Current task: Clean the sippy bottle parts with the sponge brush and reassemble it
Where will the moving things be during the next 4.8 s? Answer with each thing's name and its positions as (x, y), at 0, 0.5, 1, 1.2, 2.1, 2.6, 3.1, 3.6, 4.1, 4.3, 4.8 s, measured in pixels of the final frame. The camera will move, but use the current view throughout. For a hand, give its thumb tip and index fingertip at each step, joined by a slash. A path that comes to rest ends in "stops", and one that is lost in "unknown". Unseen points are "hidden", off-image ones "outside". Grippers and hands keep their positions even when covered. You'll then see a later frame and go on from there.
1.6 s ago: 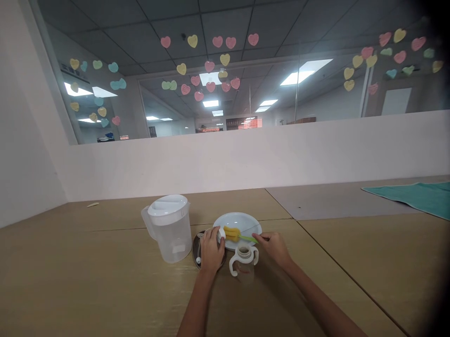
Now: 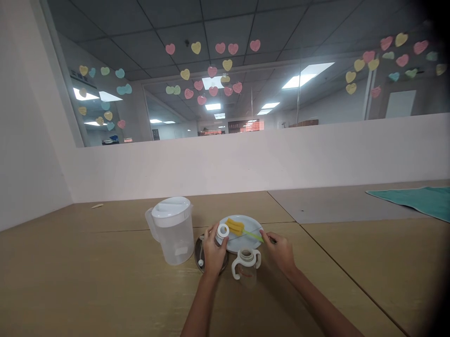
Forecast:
yellow sponge brush with green handle: (241, 230) (235, 232) (243, 228) (246, 225) (247, 222) (246, 221) (248, 219) (240, 235) (238, 246) (239, 240) (274, 227)
white screw collar ring: (222, 231) (221, 231) (210, 233) (214, 241) (210, 256) stops
clear sippy bottle with white handles: (247, 266) (247, 266) (247, 266) (247, 266) (260, 268) (267, 268) (267, 269) (224, 242) (234, 247) (229, 242) (222, 238)
left hand: (225, 236)/(220, 223) (225, 236)/(220, 226) (212, 234)/(212, 237) (213, 242)/(210, 240) (262, 266)/(262, 251) (281, 281)/(267, 253) (279, 277)/(269, 258) (235, 242)/(224, 227) (245, 252)/(243, 235) (238, 247)/(237, 231) (230, 240)/(226, 225)
right hand: (263, 232)/(264, 242) (262, 232)/(269, 246) (265, 230)/(273, 244) (268, 228)/(276, 242) (270, 228)/(278, 242) (272, 226)/(280, 241) (273, 226)/(280, 240) (270, 225)/(286, 240) (269, 234)/(279, 248) (270, 232)/(277, 246) (292, 225)/(292, 228)

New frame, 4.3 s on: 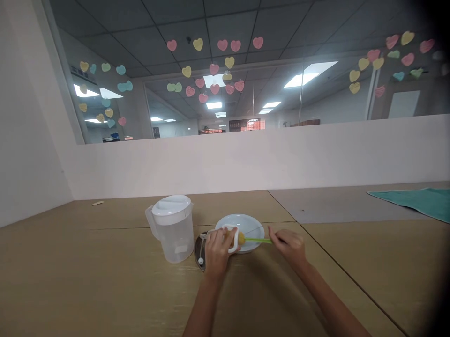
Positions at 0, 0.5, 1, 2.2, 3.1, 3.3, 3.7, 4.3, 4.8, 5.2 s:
yellow sponge brush with green handle: (243, 240) (275, 226) (267, 238) (253, 238) stops
clear sippy bottle with white handles: (229, 241) (222, 236) (261, 263) (254, 265) stops
thin wire straw brush: (252, 231) (252, 231) (252, 231) (230, 223) (225, 206) (228, 187) (223, 199) (221, 216) (219, 215) (215, 217)
clear nipple with weighted straw: (201, 248) (201, 248) (201, 248) hidden (217, 223) (226, 229) (231, 234) stops
left hand: (238, 246)/(237, 229) (230, 238)/(226, 224) (272, 276)/(257, 247) (212, 242)/(209, 249) (226, 235)/(227, 223) (233, 241)/(236, 227) (236, 249)/(238, 233) (238, 250)/(238, 233) (239, 252)/(240, 236) (239, 255)/(240, 236)
right hand: (270, 231)/(277, 245) (292, 224)/(292, 228) (272, 248)/(270, 249) (251, 223)/(253, 224) (246, 208)/(242, 207) (245, 201)/(243, 196) (232, 218)/(232, 219) (234, 226)/(231, 227) (231, 215)/(232, 224) (231, 216)/(234, 230)

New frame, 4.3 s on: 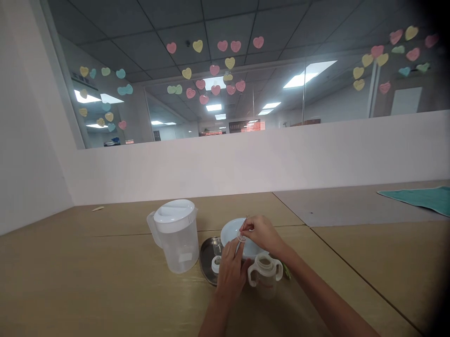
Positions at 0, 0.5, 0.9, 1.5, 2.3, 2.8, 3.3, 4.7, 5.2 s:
thin wire straw brush: (243, 231) (244, 229) (241, 231) (244, 233) (244, 229) (250, 227) (255, 223) (256, 226) (250, 232)
clear nipple with weighted straw: (240, 242) (241, 245) (241, 244) (242, 242) (245, 237) (247, 238) (250, 235) (244, 239) (249, 242)
right hand: (243, 232)/(239, 234) (240, 220)/(241, 231) (240, 222)/(244, 238) (240, 226)/(245, 242) (240, 222)/(247, 233) (244, 216)/(249, 228) (252, 208)/(260, 224) (268, 216)/(271, 226) (249, 242)/(244, 237)

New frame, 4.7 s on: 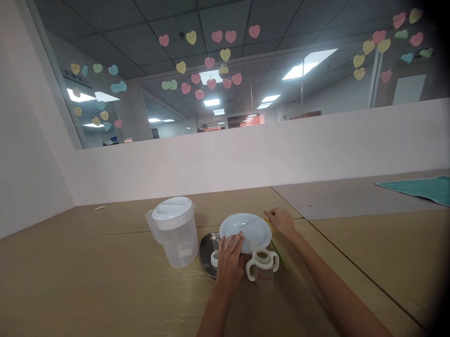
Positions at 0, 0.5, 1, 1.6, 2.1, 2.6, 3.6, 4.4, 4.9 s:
white screw collar ring: (214, 258) (214, 258) hidden hidden (222, 243) (226, 237) (245, 246) (240, 241) (237, 239)
thin wire straw brush: (253, 221) (246, 227) (234, 238) stops
clear nipple with weighted straw: (239, 235) (245, 237) (247, 232) (248, 227) (251, 224) (252, 225) hidden (239, 241) (236, 238)
left hand: (242, 254)/(246, 237) (245, 254)/(245, 237) (224, 247)/(230, 242) (216, 252)/(220, 253) (218, 244)/(221, 242) (222, 241)/(225, 236) (238, 250)/(244, 245) (229, 247)/(234, 242) (231, 250)/(236, 243)
right hand: (265, 210)/(269, 220) (246, 236)/(241, 232) (245, 231)/(243, 234) (245, 220)/(241, 221) (249, 225)/(248, 226) (253, 226)/(241, 210) (245, 253)/(239, 249) (241, 252)/(221, 236) (233, 246)/(226, 234)

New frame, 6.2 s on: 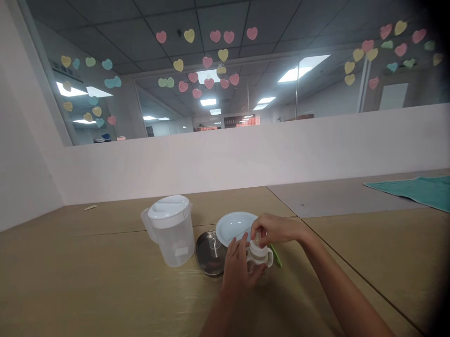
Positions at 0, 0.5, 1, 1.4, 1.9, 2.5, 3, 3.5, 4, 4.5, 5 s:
clear sippy bottle with white handles: (259, 266) (258, 266) (256, 268) (253, 265) (253, 261) (253, 260) (253, 258) (255, 262) stops
clear dome bottle cap: (212, 241) (212, 241) (212, 241) (212, 241) (212, 242) (212, 243) (247, 240) (255, 242) stops
left hand: (263, 265)/(248, 234) (263, 265)/(246, 234) (259, 263)/(245, 234) (255, 266)/(245, 236) (230, 250)/(225, 232) (215, 249)/(212, 242) (246, 252)/(239, 235) (256, 256)/(253, 237) (256, 255)/(248, 235) stops
right hand: (263, 246)/(255, 243) (254, 240)/(254, 240) (254, 248)/(247, 237) (252, 252)/(250, 236) (252, 257)/(256, 241) (251, 257)/(255, 240) (251, 257)/(256, 235) (254, 257)/(259, 232) (251, 258)/(253, 237) stops

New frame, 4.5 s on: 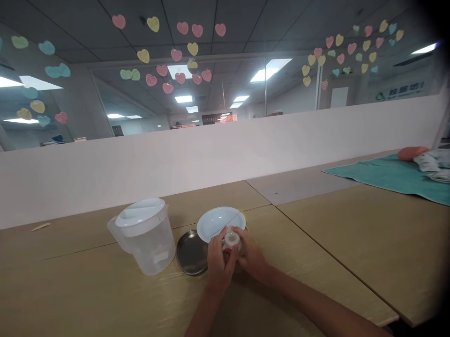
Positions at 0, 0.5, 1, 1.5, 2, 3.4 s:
clear nipple with weighted straw: (232, 237) (232, 237) (231, 237) (232, 237) (233, 236) (242, 235)
clear dome bottle cap: (231, 236) (232, 236) (231, 236) (232, 235) (233, 235) (242, 233)
left hand: (233, 247)/(226, 229) (232, 248)/(226, 230) (232, 247)/(224, 229) (233, 250)/(225, 229) (244, 260)/(223, 226) (247, 259)/(233, 232)
right hand: (233, 247)/(231, 230) (232, 248)/(231, 230) (232, 247)/(231, 229) (235, 249)/(233, 229) (235, 243)/(233, 233) (244, 241)/(244, 224)

